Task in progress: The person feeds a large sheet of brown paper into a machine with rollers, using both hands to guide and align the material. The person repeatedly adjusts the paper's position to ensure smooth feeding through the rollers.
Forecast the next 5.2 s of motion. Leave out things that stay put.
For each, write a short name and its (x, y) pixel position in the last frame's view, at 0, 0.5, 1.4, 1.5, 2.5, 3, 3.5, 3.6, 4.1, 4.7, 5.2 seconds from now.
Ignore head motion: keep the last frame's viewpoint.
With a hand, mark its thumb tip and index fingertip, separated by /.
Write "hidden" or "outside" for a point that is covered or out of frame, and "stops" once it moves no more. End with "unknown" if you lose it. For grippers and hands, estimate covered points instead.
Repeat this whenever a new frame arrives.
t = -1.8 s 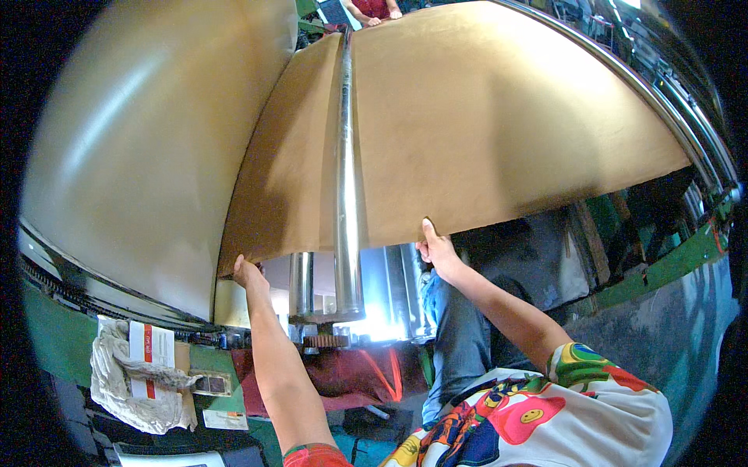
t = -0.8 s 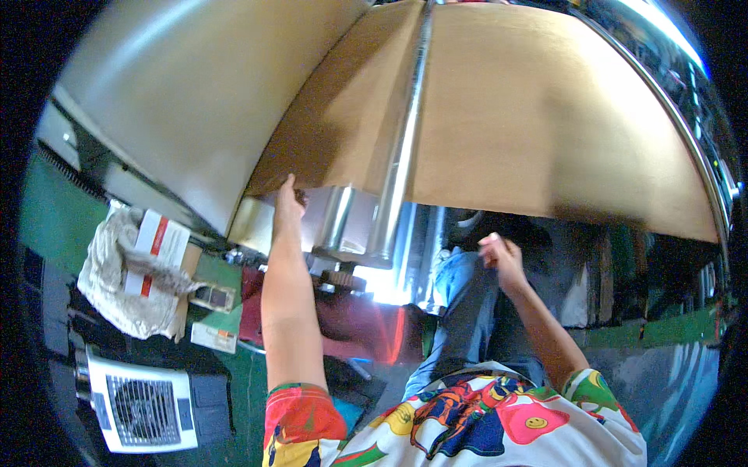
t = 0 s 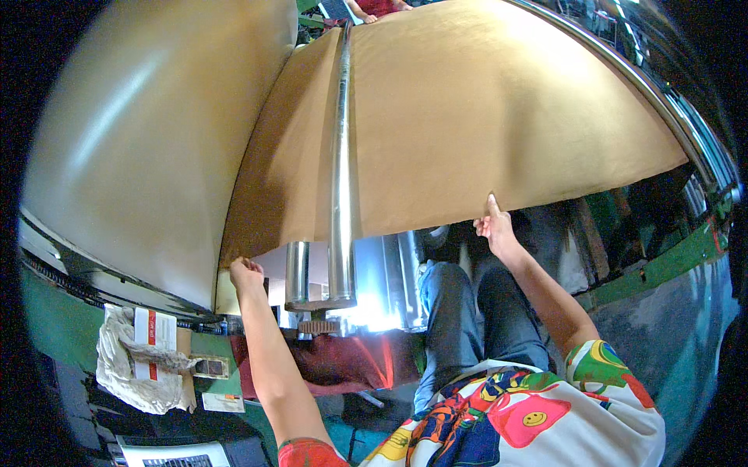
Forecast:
large brown paper sheet: (427, 123) (441, 120) (458, 110) (455, 111) (451, 106) (457, 101) (449, 99) (447, 100) (440, 105) (397, 129) (409, 126)
left hand: (240, 256)/(241, 259) (413, 210)/(425, 215) (448, 199)/(453, 202) (449, 198)/(454, 201) (421, 202)/(431, 205) (424, 201)/(428, 201) (440, 199)/(448, 206) (437, 199)/(446, 206) (427, 201)/(434, 202) (378, 214)/(384, 212) (416, 201)/(427, 203)
right hand: (491, 196)/(479, 211) (475, 195)/(463, 214) (525, 185)/(512, 198) (524, 185)/(511, 198) (548, 177)/(546, 193) (549, 178)/(539, 193) (537, 179)/(528, 194) (530, 182)/(519, 198) (463, 194)/(457, 212) (460, 198)/(458, 219) (569, 169)/(563, 179)

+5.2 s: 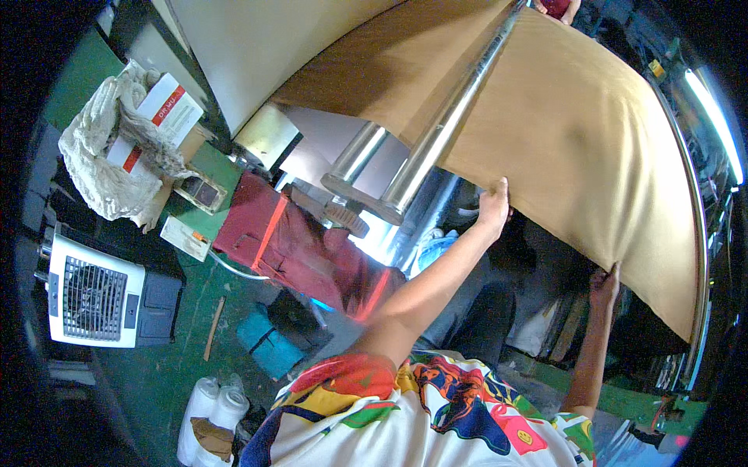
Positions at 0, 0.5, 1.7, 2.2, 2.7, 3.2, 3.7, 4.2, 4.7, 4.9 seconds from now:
large brown paper sheet: (538, 117) (533, 119) (542, 118) (535, 119) (558, 127) (569, 128) (566, 145) (562, 143) stops
left hand: (500, 177)/(503, 186) (477, 180)/(478, 188) (499, 183)/(493, 184) (498, 181)/(494, 184) (516, 192)/(515, 205) (500, 182)/(497, 189) (542, 208)/(538, 214) (528, 200)/(526, 210) (518, 189)/(514, 200) (512, 187)/(510, 204)
right hand: (618, 260)/(608, 262) (586, 258)/(577, 261) (584, 243)/(571, 251) (572, 236)/(559, 246) (558, 226)/(536, 236) (551, 212)/(542, 218) (570, 226)/(557, 229) (558, 222)/(538, 232) (597, 242)/(585, 250) (594, 245)/(577, 253)

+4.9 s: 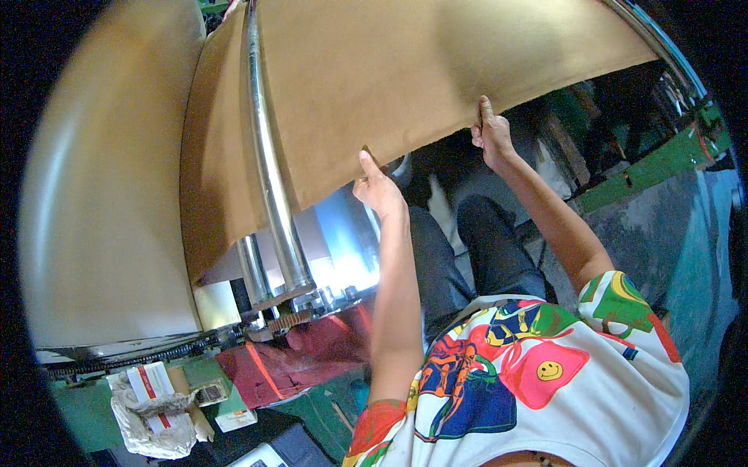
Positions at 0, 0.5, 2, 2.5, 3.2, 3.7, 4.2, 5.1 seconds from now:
large brown paper sheet: (360, 70) (369, 68) (346, 72) (323, 65) (333, 63) (324, 72) (311, 86) (365, 132)
left hand: (362, 153)/(378, 163) (392, 154)/(413, 180) (411, 156)/(418, 171) (332, 165)/(341, 165) (333, 167)/(339, 164) (349, 158)/(356, 156) (337, 179)/(359, 181) (493, 404)/(481, 377)
right hand: (482, 98)/(476, 122) (412, 151)/(416, 182) (431, 155)/(429, 173) (512, 89)/(501, 101) (515, 80)/(502, 87) (504, 86)/(496, 89) (488, 92)/(480, 98) (469, 103)/(454, 115)

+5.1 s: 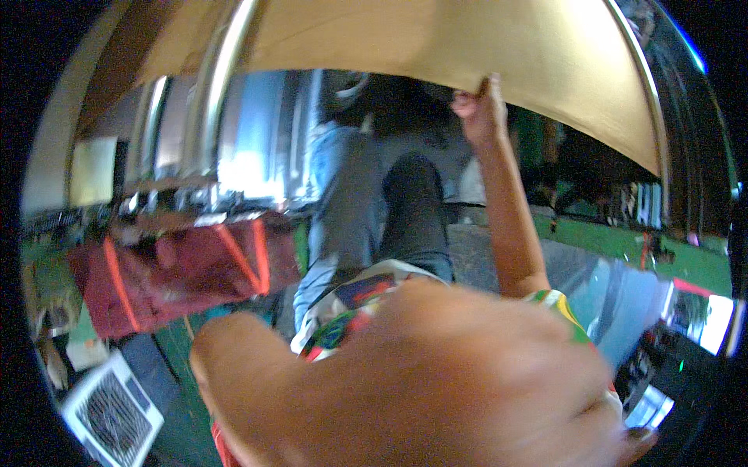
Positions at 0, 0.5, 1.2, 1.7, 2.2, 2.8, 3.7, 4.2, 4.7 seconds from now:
large brown paper sheet: (374, 29) outside outside (352, 29) (352, 44) (403, 56) (405, 56) (419, 61) (355, 34)
left hand: (562, 441)/(546, 411) (410, 158)/(404, 159) (378, 48)/(397, 64) (351, 43)/(366, 53) (326, 46)/(339, 45) (372, 36)/(384, 53) (361, 37)/(367, 42) (402, 47)/(410, 61) (363, 55)/(373, 66)
right hand: (499, 77)/(474, 75) (481, 70)/(456, 70) (457, 59)/(432, 61) (440, 56)/(427, 63) (543, 88)/(537, 90) (531, 88)/(514, 86) (505, 75)/(486, 74) (483, 71)/(463, 75) (445, 73)/(427, 86)

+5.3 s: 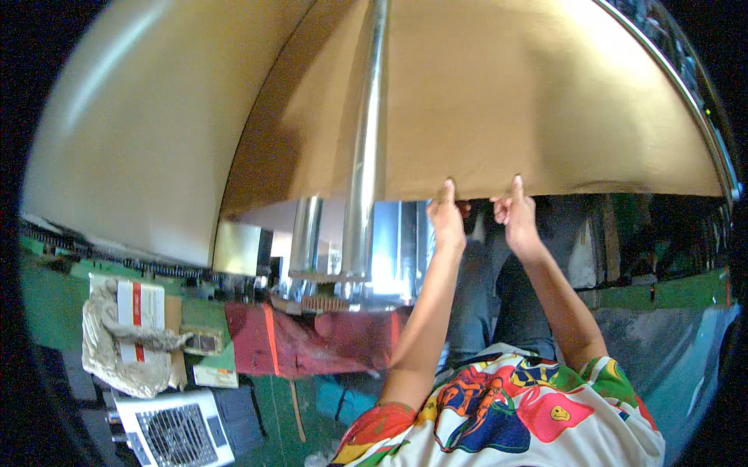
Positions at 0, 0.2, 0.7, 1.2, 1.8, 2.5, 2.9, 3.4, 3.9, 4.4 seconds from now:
large brown paper sheet: (456, 93) (483, 77) (576, 88) (554, 73) (559, 76) (576, 78) stops
left hand: (444, 181)/(455, 190) (435, 183)/(443, 186) (427, 182)/(443, 190) (421, 172)/(429, 174) (438, 166)/(445, 168) (449, 161)/(461, 171) (425, 161)/(437, 169) (464, 152)/(470, 159) (444, 159)/(452, 163) (439, 163)/(446, 166)
right hand: (519, 178)/(500, 204) (507, 179)/(485, 204) (486, 175)/(460, 200) (447, 233)/(438, 251) (432, 266)/(436, 261) (435, 277)/(440, 274) stops

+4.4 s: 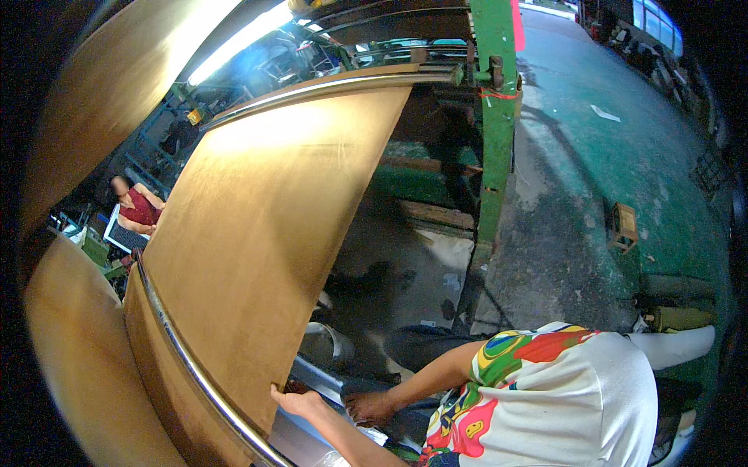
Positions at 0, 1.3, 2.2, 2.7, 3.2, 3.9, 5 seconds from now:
large brown paper sheet: (248, 239) (245, 239) (239, 342) (239, 342) (239, 342) (239, 342) (215, 315)
left hand: (271, 382)/(276, 377) (282, 393)/(289, 387) (298, 384)/(304, 380) (312, 385)/(309, 395) (327, 396)/(322, 414) (326, 388)/(322, 382) (353, 415)/(357, 416)
right hand: (365, 426)/(363, 419) (365, 427)/(363, 421) (365, 430)/(354, 428) (369, 423)/(365, 418) (354, 381)/(354, 384) (356, 353)/(360, 362) (326, 245)/(325, 261)

